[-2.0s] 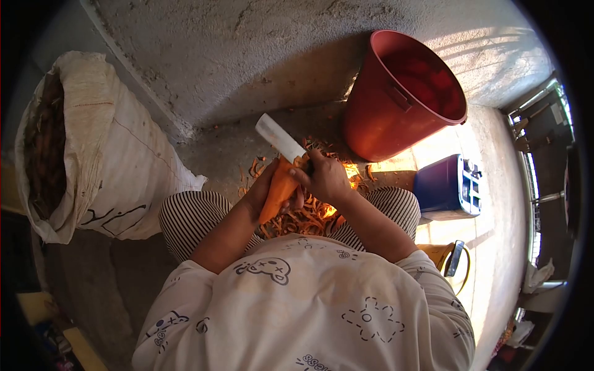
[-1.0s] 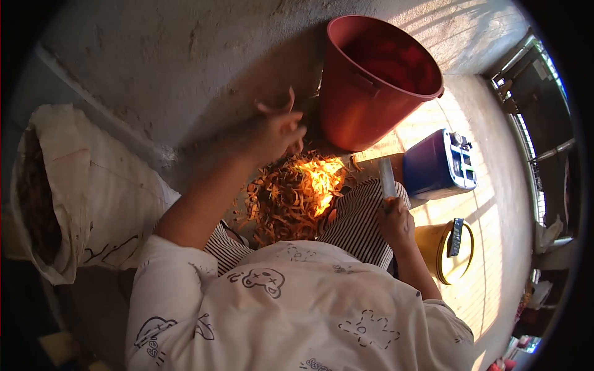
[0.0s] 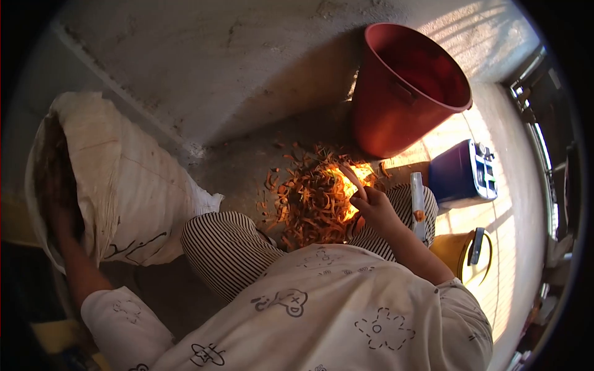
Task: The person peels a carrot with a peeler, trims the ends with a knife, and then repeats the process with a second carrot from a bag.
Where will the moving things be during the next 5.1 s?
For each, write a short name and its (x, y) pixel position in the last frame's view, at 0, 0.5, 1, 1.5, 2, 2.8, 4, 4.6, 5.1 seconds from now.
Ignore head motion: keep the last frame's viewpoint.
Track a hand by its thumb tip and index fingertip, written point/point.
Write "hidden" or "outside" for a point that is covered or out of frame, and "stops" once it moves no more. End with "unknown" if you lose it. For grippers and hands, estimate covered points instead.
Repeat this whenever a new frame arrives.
pink Y-shaped peeler: (357, 184) (347, 191) (348, 185) (361, 174) (326, 172) (326, 161) (309, 182) (314, 179) (302, 194)
small carrot with green stem: hidden hidden hidden hidden (272, 156) (284, 190) (297, 207) (294, 207) (296, 212)
left hand: (55, 184)/(50, 182) (68, 209)/(67, 211) (64, 219)/(64, 224) (57, 225)/(53, 226) (272, 163)/(268, 139) (277, 178)/(289, 173) (294, 185)/(308, 189) (296, 185)/(310, 192) (300, 192)/(308, 199)
right hand: (352, 200)/(355, 203) (343, 205)/(347, 206) (343, 200)/(348, 201) (362, 187)/(360, 187) (327, 187)/(324, 183) (340, 158)/(339, 155) (319, 156)/(318, 160) (323, 160)/(322, 162) (311, 174)/(311, 177)

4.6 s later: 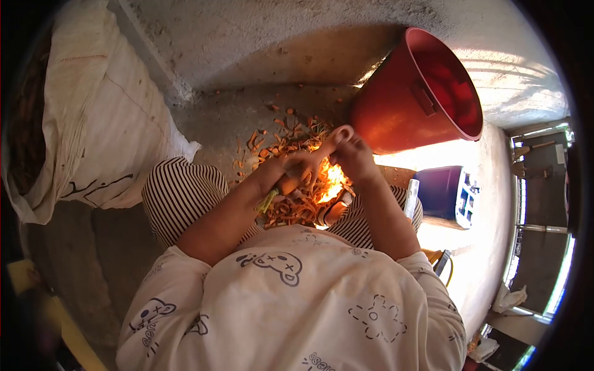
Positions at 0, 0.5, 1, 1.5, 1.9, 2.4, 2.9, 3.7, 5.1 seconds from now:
pink Y-shaped peeler: (319, 155) (305, 168) (312, 170) (334, 148) (370, 138) (362, 142) (328, 148) (363, 132) (315, 169)
right hand: (336, 137)/(332, 139) (323, 149)/(320, 152) (332, 148)/(329, 151) (353, 135)/(349, 137) (384, 128)/(382, 132) (374, 128)/(372, 131) (346, 137)/(344, 139) (382, 128)/(379, 130) (334, 147)/(330, 147)

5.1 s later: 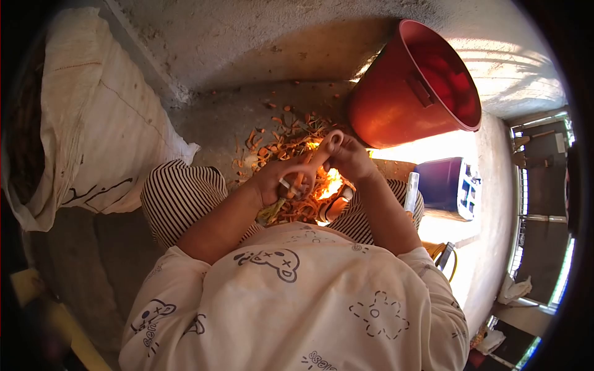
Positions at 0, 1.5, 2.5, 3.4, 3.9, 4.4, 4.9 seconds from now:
broad-bladed knife with black handle: (410, 200) (410, 200) (410, 200) (370, 176) (316, 159) (315, 152) (311, 147)
pink Y-shaped peeler: (312, 165) (346, 126) (355, 146) (317, 166) (321, 145) hidden hidden
small carrot with green stem: (292, 185) (292, 175) (307, 164) (311, 192) (300, 192) (292, 165) (297, 162)
left hand: (300, 157)/(310, 165) (293, 154)/(306, 164) (313, 164)/(329, 154) (321, 193)/(327, 184) (315, 197)/(319, 189) (298, 137)/(303, 146) (302, 133)/(311, 141)
right hand: (331, 142)/(326, 142) (366, 117)/(362, 119) (361, 159)/(358, 143) (368, 205)/(368, 199) (317, 186)/(326, 176) (308, 195)/(334, 166) (310, 179)/(333, 164)

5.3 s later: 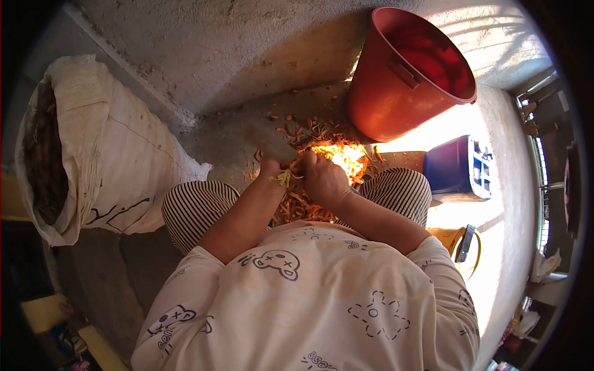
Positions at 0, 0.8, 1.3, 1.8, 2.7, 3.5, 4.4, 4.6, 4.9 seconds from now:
broad-bladed knife with black handle: (299, 160) (346, 159) (422, 182) (415, 185) stops
pink Y-shaped peeler: hidden outside (328, 116) (333, 144) (339, 164) (336, 146) (348, 120) (322, 125) (291, 148)
small carrot with green stem: (291, 167) (427, 4) hidden hidden hidden hidden hidden hidden hidden
small carrot with green stem: hidden hidden hidden hidden hidden (237, 133) (271, 164) (276, 161) (275, 170)
left hand: (281, 141)/(290, 148) outside/(413, 7) (316, 131)/(315, 108) (88, 86)/(84, 76) (50, 155)/(45, 152) (231, 116)/(245, 119) (269, 145)/(282, 155) (274, 146)/(286, 153) (279, 151)/(289, 159)
right hand: (296, 174)/(310, 164) (341, 168)/(342, 183) (407, 204)/(425, 192) (332, 142)/(320, 153) (332, 163)/(327, 173) (341, 167)/(341, 154) (360, 106)/(361, 102) (346, 105)/(341, 103) (309, 122)/(309, 118)

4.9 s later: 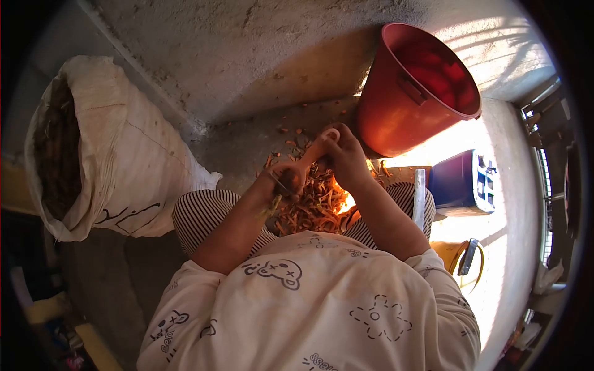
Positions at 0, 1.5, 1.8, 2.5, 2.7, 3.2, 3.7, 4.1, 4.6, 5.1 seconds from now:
pink Y-shaped peeler: (305, 162) (366, 135) (302, 170) (305, 169) (329, 148) (339, 144) (305, 174) (344, 141) (373, 142) (352, 145)
small carrot with green stem: (288, 182) (287, 173) (291, 186) (293, 187) (299, 179) (297, 181) (294, 188) (298, 176) (293, 180) (299, 187)
left hand: (292, 164)/(301, 172) (284, 160)/(298, 167) (292, 167)/(301, 177) (297, 165)/(306, 177) (297, 169)/(309, 177) (295, 170)/(306, 180) (296, 172)/(306, 180) (294, 165)/(306, 172) (290, 168)/(302, 178) (296, 172)/(309, 182)
right hand: (323, 138)/(322, 134) (376, 124)/(379, 124) (315, 152)/(313, 148) (316, 150)/(316, 144) (343, 133)/(344, 130) (350, 134)/(351, 130) (314, 154)/(314, 151) (357, 131)/(358, 129) (381, 132)/(382, 134) (359, 133)/(361, 133)

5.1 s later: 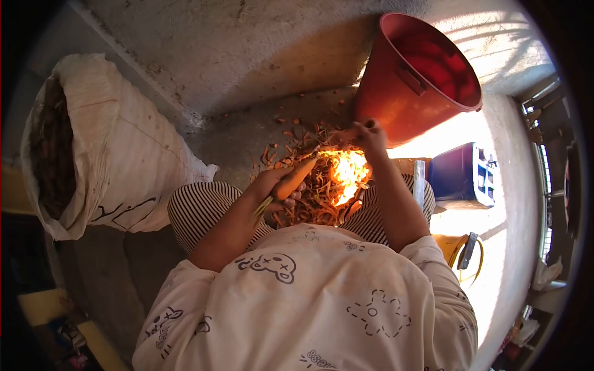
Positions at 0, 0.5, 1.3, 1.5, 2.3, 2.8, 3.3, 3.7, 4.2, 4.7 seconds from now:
pink Y-shaped peeler: (349, 135) (314, 157) (368, 139) (310, 165) (301, 172) (323, 154) (330, 148) (366, 140) (355, 140) (318, 154)
right hand: (356, 123)/(358, 123) (325, 141)/(328, 137) (367, 124)/(369, 124) (324, 147)/(323, 143) (312, 155)/(312, 151) (337, 139)/(339, 137) (343, 135)/(346, 133) (366, 129)/(367, 130) (368, 130)/(368, 130) (332, 138)/(333, 136)

